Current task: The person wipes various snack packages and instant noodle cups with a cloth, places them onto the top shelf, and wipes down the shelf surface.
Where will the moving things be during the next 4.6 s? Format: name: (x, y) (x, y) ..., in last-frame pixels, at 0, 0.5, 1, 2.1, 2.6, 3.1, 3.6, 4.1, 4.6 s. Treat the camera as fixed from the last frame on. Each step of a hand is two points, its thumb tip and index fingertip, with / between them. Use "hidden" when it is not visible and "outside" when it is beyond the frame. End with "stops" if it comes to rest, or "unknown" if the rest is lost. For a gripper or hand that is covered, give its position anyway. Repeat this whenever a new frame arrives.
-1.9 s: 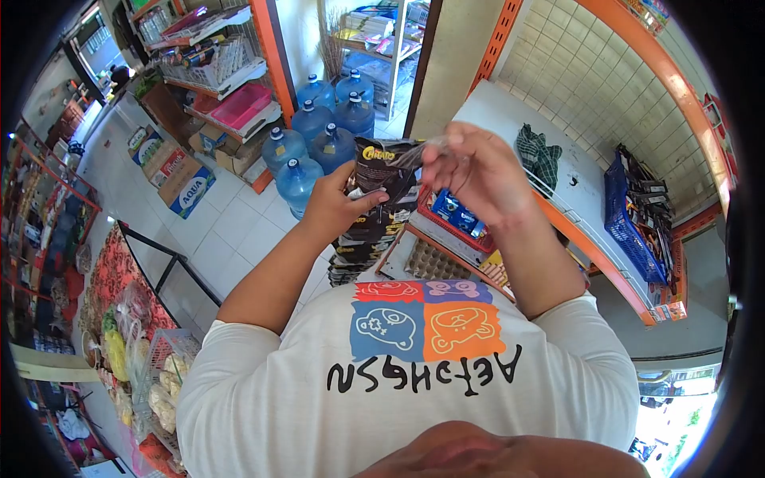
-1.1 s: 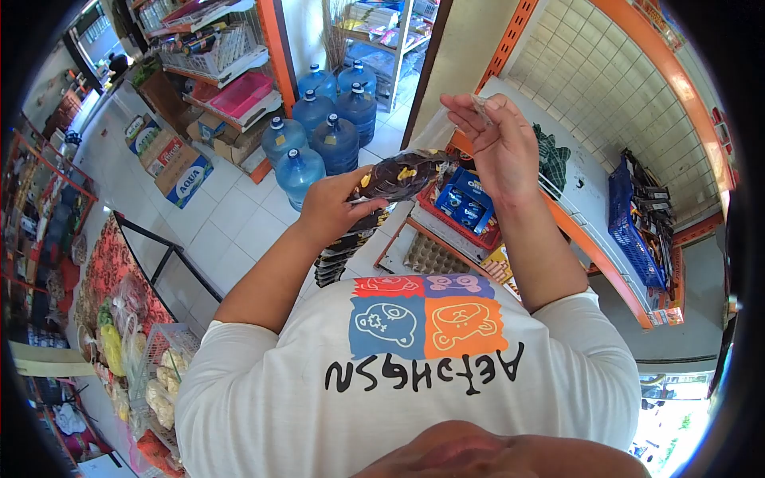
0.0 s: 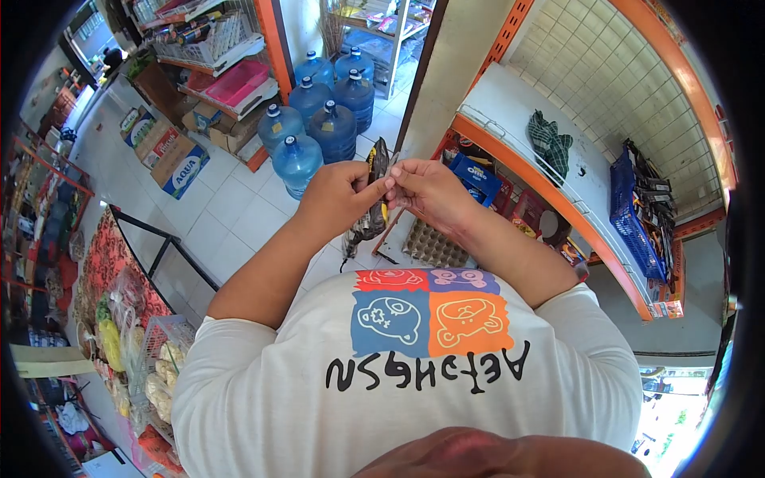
strip of black Chitato chip bags: (373, 201) (378, 203) (371, 198) (363, 184) (336, 157) (291, 157) (316, 169) (335, 166) (355, 130)
strip of clear tape: (392, 177) (392, 174) (393, 178) (404, 178) (415, 174) (426, 183) (432, 189) (415, 191) hidden
left hand: (387, 183)/(354, 196) (380, 174)/(373, 190) (361, 164)/(355, 181) (327, 146)/(321, 164) (276, 126)/(282, 128) (203, 134)/(229, 115) (242, 143)/(264, 132) (257, 142)/(285, 127) (242, 122)/(269, 116)
right hand: (393, 169)/(385, 182) (389, 160)/(392, 181) (392, 167)/(397, 185) (415, 172)/(419, 188) (432, 170)/(432, 182) (433, 186)/(430, 185) (430, 181)/(431, 175) (413, 187)/(418, 171) (387, 178)/(380, 150)

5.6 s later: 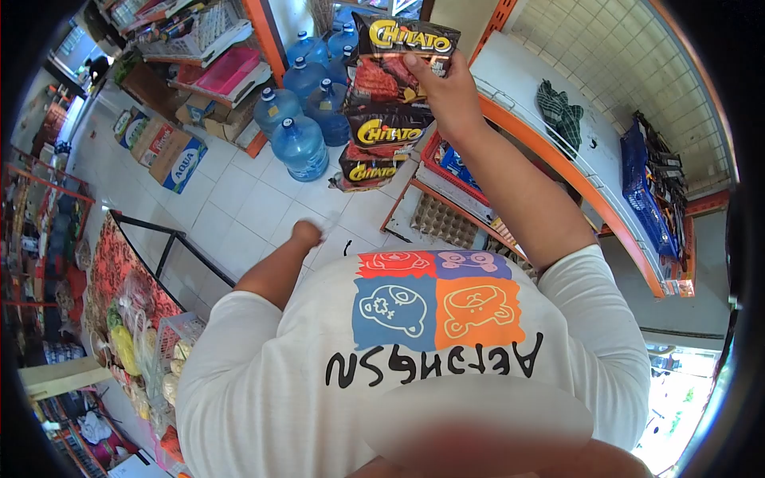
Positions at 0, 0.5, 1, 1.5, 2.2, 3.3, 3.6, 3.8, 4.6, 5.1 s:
strip of black Chitato chip bags: (390, 102) (458, 178) (544, 250) (572, 286) (579, 265) (554, 232) (585, 220) (613, 217) hidden hidden
strip of clear tape: hidden (360, 187) (446, 200) (530, 179) hidden hidden hidden hidden hidden hidden
left hand: (316, 233)/(314, 234) (359, 197)/(356, 197) (447, 191)/(447, 187) (536, 154)/(531, 156) (459, 246)/(451, 264) (548, 241)/(539, 212) (554, 220)/(563, 182) (551, 222)/(560, 152) (464, 211)/(452, 165) unknown
right hand: (407, 57)/(420, 52) (471, 204)/(485, 178) (547, 256)/(559, 241) (584, 290)/(589, 281) (602, 238)/(589, 237) (577, 255)/(576, 206) (626, 253)/(616, 192) (667, 259)/(640, 184) unknown

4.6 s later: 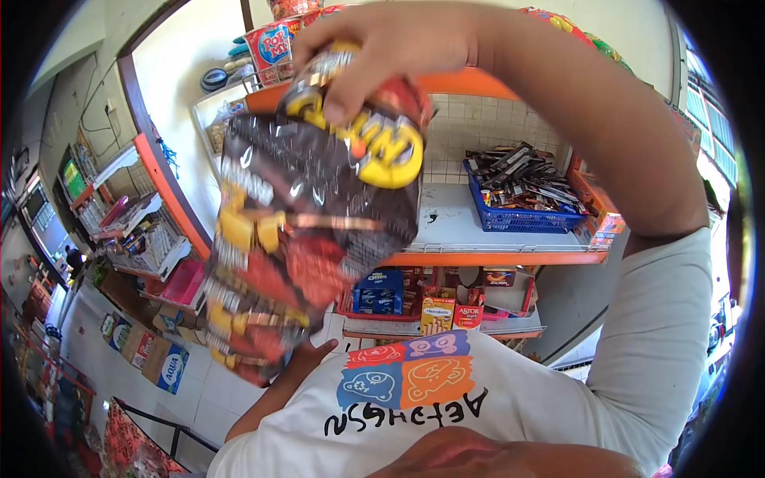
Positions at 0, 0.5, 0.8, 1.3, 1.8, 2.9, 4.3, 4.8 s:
strip of black Chitato chip bags: (311, 209) (342, 154) (361, 124) (383, 92) (524, 183) (664, 241) hidden (463, 34)

